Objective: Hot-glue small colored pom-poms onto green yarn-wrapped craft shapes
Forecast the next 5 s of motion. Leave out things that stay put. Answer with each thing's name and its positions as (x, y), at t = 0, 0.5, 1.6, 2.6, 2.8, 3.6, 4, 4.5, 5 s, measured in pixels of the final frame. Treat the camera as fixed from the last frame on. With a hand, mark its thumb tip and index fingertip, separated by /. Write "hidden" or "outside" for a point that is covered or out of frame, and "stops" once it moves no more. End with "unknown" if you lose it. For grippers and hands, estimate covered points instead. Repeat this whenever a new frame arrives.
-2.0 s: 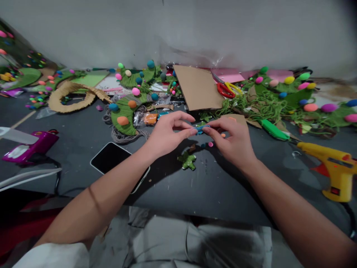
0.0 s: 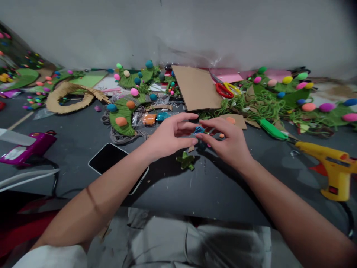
small piece of blue modeling clay: (199, 131) (198, 130) (198, 132) (192, 123) (194, 127) (197, 134) (200, 129) (200, 129) (196, 132)
left hand: (201, 143)/(199, 119) (196, 138)/(195, 126) (202, 139)/(196, 126) (196, 129)/(192, 115) (196, 133)/(194, 118) (201, 143)/(199, 121) (199, 143)/(197, 121) (196, 138)/(195, 122) (196, 138)/(196, 120)
right hand: (197, 136)/(198, 126) (206, 126)/(207, 128) (199, 133)/(198, 136) (259, 94)/(229, 106) (266, 94)/(230, 105) (199, 137)/(199, 136) (205, 129)/(206, 121) (206, 126)/(208, 128) (197, 133)/(197, 134)

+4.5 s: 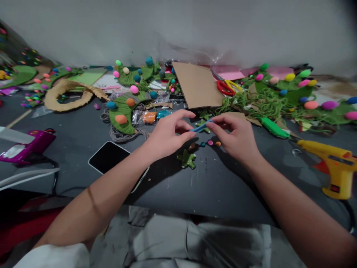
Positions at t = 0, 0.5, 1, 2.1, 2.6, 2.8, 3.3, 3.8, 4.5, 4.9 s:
left hand: (197, 136)/(196, 120) (197, 136)/(197, 117) (201, 138)/(198, 117) (203, 138)/(199, 114) (204, 140)/(201, 113) (199, 131)/(197, 117) (206, 139)/(202, 116) (202, 136)/(197, 115) (199, 134)/(195, 118) (203, 135)/(197, 121)
right hand: (207, 124)/(209, 126) (199, 131)/(198, 132) (198, 132)/(197, 127) (199, 132)/(197, 126) (201, 131)/(200, 120) (203, 126)/(203, 127) (199, 133)/(196, 127) (211, 120)/(209, 117) (216, 116)/(216, 117) (200, 128)/(200, 131)

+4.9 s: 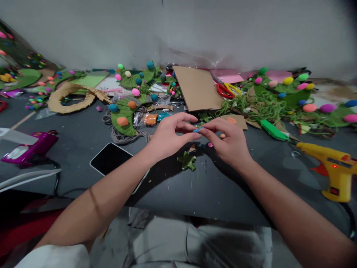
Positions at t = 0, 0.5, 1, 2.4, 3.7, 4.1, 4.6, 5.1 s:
small piece of blue modeling clay: (197, 130) (202, 129) (206, 122) (203, 127) (199, 131) (203, 126) stops
left hand: (202, 137)/(197, 123) (204, 142)/(201, 118) (202, 138)/(196, 117) (204, 141)/(199, 117) (204, 141)/(199, 120) (202, 139)/(196, 117) (201, 138)/(194, 117) (198, 131)/(191, 115)
right hand: (199, 131)/(199, 133) (198, 134)/(197, 127) (210, 122)/(211, 117) (204, 128)/(208, 114) (198, 134)/(197, 130) (207, 125)/(210, 116) (213, 120)/(215, 120) (214, 119)/(215, 120)

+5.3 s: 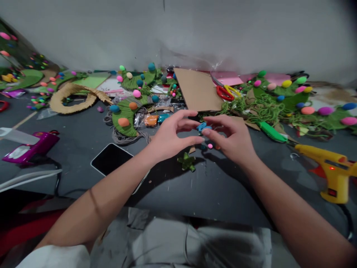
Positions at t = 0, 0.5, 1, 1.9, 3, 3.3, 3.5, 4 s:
small piece of blue modeling clay: (204, 128) (205, 124) (207, 121) (204, 125) (201, 131) (207, 120) (206, 128) (229, 126)
left hand: (205, 141)/(197, 117) (205, 140)/(197, 116) (204, 138)/(195, 116) (202, 132)/(195, 117) (206, 138)/(198, 124) (203, 137)/(199, 116) (200, 137)/(203, 115) (185, 114)/(197, 113)
right hand: (203, 130)/(203, 121) (207, 126)/(208, 116) (212, 122)/(214, 115) (213, 121)/(215, 123) (201, 132)/(201, 134) (214, 123)/(210, 119) (202, 134)/(202, 114) (226, 111)/(230, 134)

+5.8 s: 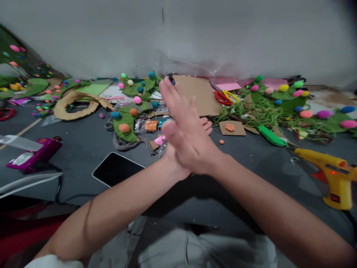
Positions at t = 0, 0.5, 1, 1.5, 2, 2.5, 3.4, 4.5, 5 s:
small piece of blue modeling clay: hidden hidden (188, 140) (186, 142) (198, 142) (200, 143) (204, 142) (204, 139) (201, 140)
left hand: (179, 101)/(194, 95) (179, 102)/(203, 99) (187, 118)/(206, 118) (186, 118)/(205, 128) (199, 142)/(200, 136) stops
right hand: (171, 124)/(163, 92) (166, 135)/(159, 100) (196, 115)/(182, 95) (187, 149)/(183, 137) (197, 150)/(194, 138) (201, 144)/(198, 144) (201, 148)/(205, 144) (202, 142)/(201, 136) (204, 142)/(199, 138)

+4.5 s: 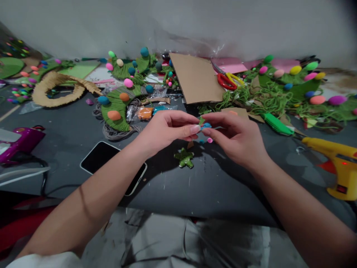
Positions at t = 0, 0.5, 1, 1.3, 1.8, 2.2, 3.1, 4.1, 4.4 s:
small piece of blue modeling clay: (205, 127) (201, 128) (201, 127) (216, 119) (201, 124) (188, 128) (189, 126) (186, 123) hidden
left hand: (202, 127)/(201, 124) (202, 128)/(199, 125) (201, 129)/(199, 126) (199, 129)/(198, 124) (203, 129)/(195, 128) (200, 133)/(202, 118) (202, 130)/(195, 120) (192, 118)/(194, 110) (196, 118)/(194, 115)
right hand: (203, 130)/(201, 123) (204, 130)/(199, 125) (205, 131)/(198, 129) (213, 122)/(214, 118) (222, 116)/(218, 117) (216, 123)/(209, 117) (211, 127)/(208, 128) (210, 129)/(207, 130) (211, 129)/(209, 131)

